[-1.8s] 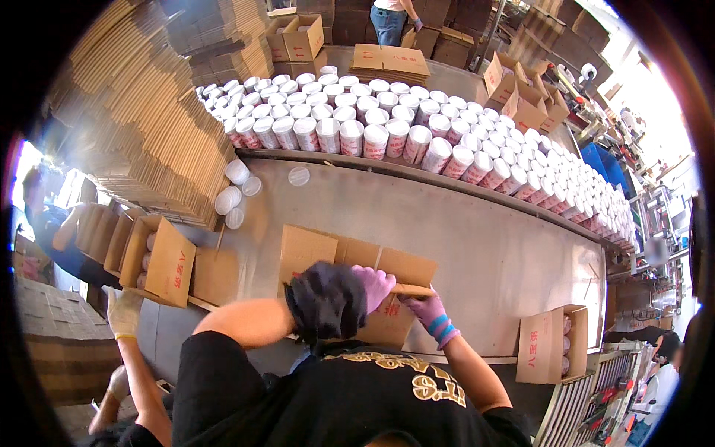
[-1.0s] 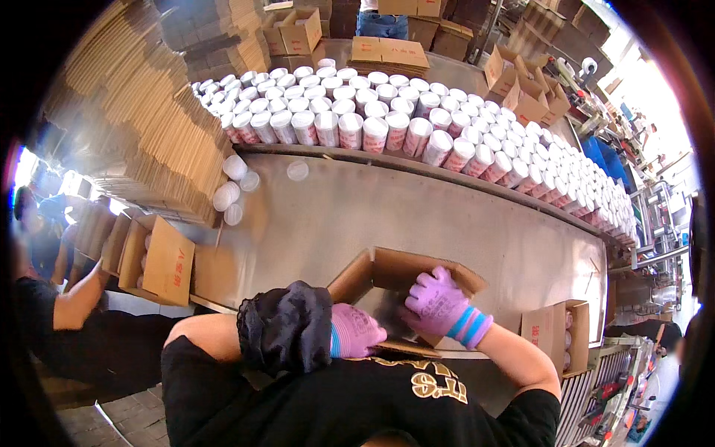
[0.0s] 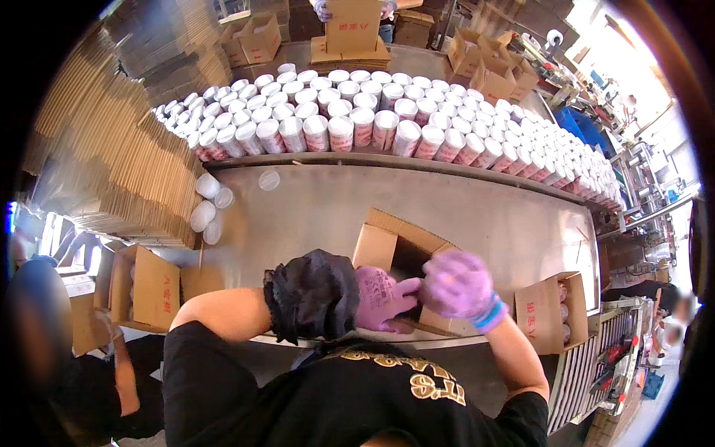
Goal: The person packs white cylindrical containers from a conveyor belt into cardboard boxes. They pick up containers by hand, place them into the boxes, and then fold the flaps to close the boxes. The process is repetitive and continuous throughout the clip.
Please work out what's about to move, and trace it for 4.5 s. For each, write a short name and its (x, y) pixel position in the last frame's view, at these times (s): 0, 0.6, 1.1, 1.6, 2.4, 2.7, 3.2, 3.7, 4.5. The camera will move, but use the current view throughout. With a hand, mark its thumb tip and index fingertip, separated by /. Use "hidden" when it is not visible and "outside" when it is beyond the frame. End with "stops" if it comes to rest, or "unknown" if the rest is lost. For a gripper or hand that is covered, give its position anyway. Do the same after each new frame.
brown cardboard box with red print: (408, 268) (414, 295) (366, 307) (371, 327) (371, 327) (371, 327) (371, 327) (371, 327) (318, 309)
bunch of white cylindrical containers: hidden hidden (396, 134) (392, 126) (361, 256) hidden hidden hidden hidden
bunch of white cylindrical containers: hidden hidden hidden hidden (370, 132) (370, 132) (399, 143) (334, 249) hidden
left hand: (402, 329)/(401, 301) (397, 303)/(388, 255) (365, 258)/(367, 246) (380, 204)/(378, 181) (355, 255)/(358, 228) (357, 207)/(360, 180) (376, 174)/(381, 154) (330, 242)/(336, 231) (291, 289)/(303, 298)
right hand: (435, 288)/(440, 276) (433, 312)/(457, 271) (400, 345)/(401, 330) (394, 149)/(401, 114) (354, 276)/(352, 267) (379, 207)/(378, 187) (417, 168)/(424, 133) (339, 263)/(346, 242) (359, 305)/(358, 297)

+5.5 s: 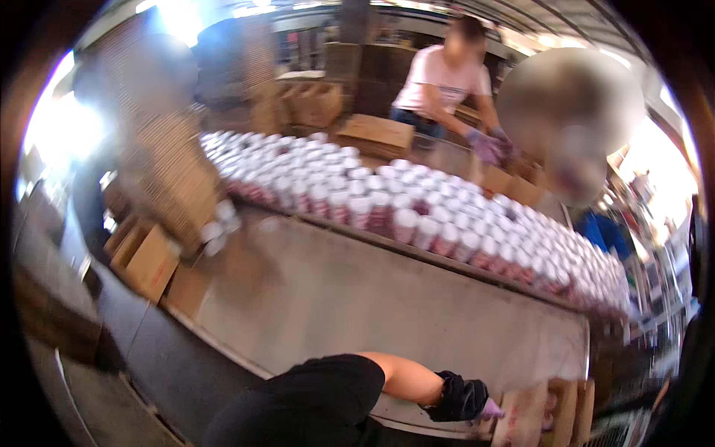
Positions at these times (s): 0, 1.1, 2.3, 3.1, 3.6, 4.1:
brown cardboard box with red print: (525, 416) hidden (540, 393) stops
stack of flattened cardboard boxes: hidden (152, 36) (328, 188) (350, 312) (346, 333) (341, 332)
left hand: (506, 410)/(497, 412) (102, 93)/(100, 86) (231, 216)/(217, 195) (295, 300)/(291, 291) (289, 328)/(287, 317) (322, 275)/(325, 252)
right hand: (511, 426)/(537, 422) (170, 9)/(186, 4) (453, 229)/(456, 205) (400, 320)/(400, 324) (397, 343)/(399, 341) (407, 308)/(432, 309)

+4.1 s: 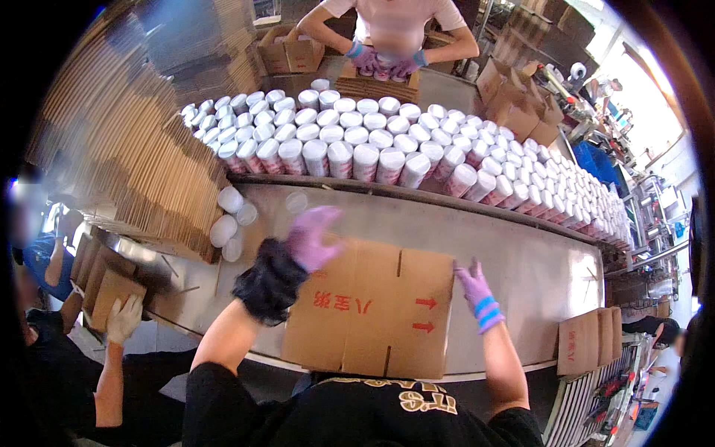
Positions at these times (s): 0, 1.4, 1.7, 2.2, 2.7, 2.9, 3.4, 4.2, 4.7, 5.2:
stack of flattened cardboard boxes: (371, 310) (350, 284) stops
brown cardboard box with red print: hidden (384, 256) (388, 282) (371, 323) (370, 324) (370, 324) (370, 324) (370, 324) (370, 324) (360, 318)
bunch of white cylindrical containers: hidden (411, 170) (411, 170) (411, 170) (411, 170) (390, 168) (390, 226) hidden hidden hidden
bunch of white cylindrical containers: hidden hidden hidden hidden hidden hidden (375, 141) (372, 153) (373, 246) hidden
left hand: (340, 257)/(336, 226) (357, 296)/(357, 238) (361, 295)/(361, 266) (385, 270)/(381, 253) (401, 223)/(395, 207) (370, 178)/(377, 150) (351, 258)/(371, 236) (345, 184)/(348, 149) (374, 261)/(368, 260) (262, 286)/(273, 290)
right hand: (447, 273)/(466, 264) (425, 234)/(458, 185) (434, 303)/(440, 251) (423, 369)/(423, 351) (418, 188)/(412, 145) (389, 193)/(392, 151) (394, 259)/(399, 219) (376, 180)/(379, 144) (385, 280)/(376, 259) (422, 300)/(428, 273)

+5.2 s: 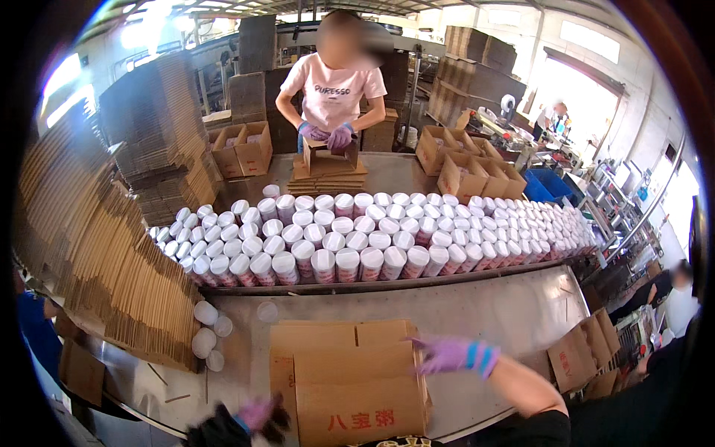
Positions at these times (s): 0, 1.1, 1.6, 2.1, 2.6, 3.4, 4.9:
brown cardboard box with red print: (360, 393) (551, 383) (559, 384) stops
brown cardboard box with red print: hidden (338, 370) (357, 396) (347, 360) (351, 349) (344, 371) (344, 414)
left hand: (272, 380)/(281, 382) (402, 315)/(394, 294) (348, 388)/(343, 374) (367, 410)/(371, 393) (315, 380)/(284, 337) (342, 323)/(338, 295) (340, 370)/(339, 346)
right hand: (406, 368)/(409, 345) (556, 405)/(566, 390) (385, 371)/(412, 336) (395, 343)/(421, 273) (393, 319)/(388, 280) (396, 423)/(395, 395) (356, 370)/(345, 337)

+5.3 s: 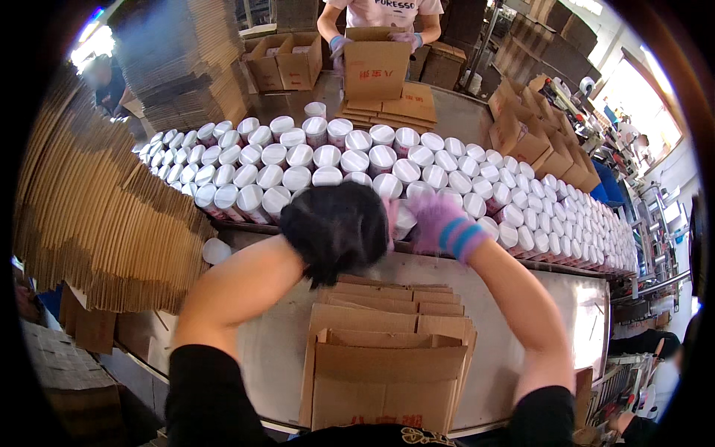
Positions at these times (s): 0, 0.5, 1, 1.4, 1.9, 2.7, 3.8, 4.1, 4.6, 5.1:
brown cardboard box with red print: (385, 382) (385, 382) (385, 382) (371, 396) (518, 402) (567, 421) (567, 421) (567, 421) hidden hidden
brown cardboard box with red print: hidden hidden hidden hidden (391, 341) (381, 365) (396, 413) (373, 401) (346, 362) (399, 380)
bunch of white cylindrical containers: (402, 220) (412, 250) (364, 397) hidden hidden hidden hidden hidden hidden hidden
left hand: (389, 250)/(397, 210) (383, 301)/(393, 252) (363, 365)/(368, 352) (301, 390)/(317, 393) (460, 364)/(466, 360) (377, 317)/(375, 300) (348, 426)/(351, 401) outside (310, 440)/(270, 388) (352, 445)/(337, 390)
right hand: (414, 257)/(403, 214) (413, 280)/(416, 236) (380, 397)/(380, 377) (429, 402)/(435, 360) outside/(532, 432) (493, 399)/(523, 374) (487, 351)/(493, 311) (408, 416)/(456, 330) (418, 371)/(441, 290) (464, 425)/(496, 380)

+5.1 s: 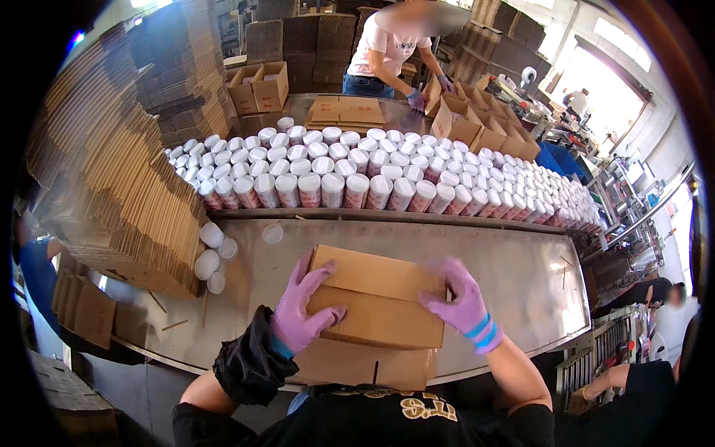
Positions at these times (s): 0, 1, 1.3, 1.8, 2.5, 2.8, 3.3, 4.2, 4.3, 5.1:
stack of flattened cardboard boxes: (360, 363) (360, 363) (360, 363) (360, 363) (360, 363) (360, 363) (360, 363) (360, 363) (360, 363) (374, 334)
brown cardboard box with red print: (374, 298) (367, 351) (367, 351) (367, 351) (367, 351) (367, 351) (367, 351) (468, 309) (496, 314) (539, 335)
bunch of white cylindrical containers: (379, 192) (354, 193) (371, 215) (373, 283) hidden hidden hidden hidden hidden hidden
bunch of white cylindrical containers: hidden hidden hidden (364, 178) (372, 194) (372, 191) (354, 256) (489, 305) (516, 310) (545, 331)
left hand: (339, 319)/(324, 265) (348, 210)/(352, 181) (344, 228)/(352, 198) (357, 290)/(371, 275) (343, 201)/(340, 164) (332, 200)/(338, 169) (348, 258)/(356, 241) (410, 300)/(416, 299) (450, 294)/(457, 301) (334, 304)/(332, 282)
right hand: (424, 300)/(435, 256) (355, 210)/(364, 176) (370, 236)/(373, 195) (373, 293)/(376, 290) (373, 215)/(381, 180) (378, 216)/(384, 183) (365, 272)/(359, 244) (531, 348)/(513, 329) (544, 354)/(532, 337) (397, 314)/(428, 288)

